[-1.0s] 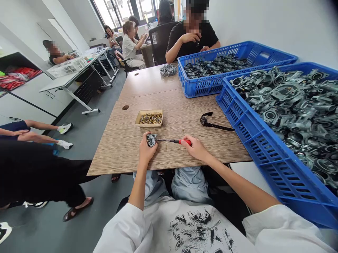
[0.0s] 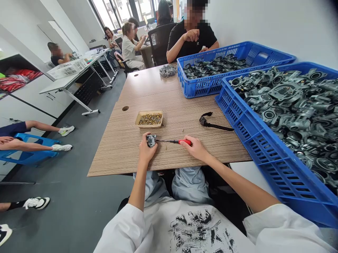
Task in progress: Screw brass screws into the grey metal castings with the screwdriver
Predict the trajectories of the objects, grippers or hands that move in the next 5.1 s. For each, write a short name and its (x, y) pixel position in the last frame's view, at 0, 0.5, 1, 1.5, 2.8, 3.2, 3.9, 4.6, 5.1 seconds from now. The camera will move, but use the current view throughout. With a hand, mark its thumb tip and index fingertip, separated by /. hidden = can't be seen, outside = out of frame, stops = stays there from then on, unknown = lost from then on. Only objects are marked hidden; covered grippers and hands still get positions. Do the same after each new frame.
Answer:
left hand: (154, 143)/(151, 134) (155, 143)/(151, 134) (154, 143)/(151, 134) (155, 143)/(151, 134) (155, 143)/(151, 134) (154, 143)/(151, 134) (155, 143)/(151, 134) (155, 141)/(145, 131) unknown
right hand: (181, 141)/(187, 146) (182, 145)/(185, 141) (182, 141)/(186, 142) (182, 144)/(184, 140) (182, 144)/(185, 141) (182, 142)/(186, 141) (182, 141)/(187, 145) (184, 137)/(187, 143) (185, 136)/(187, 142)

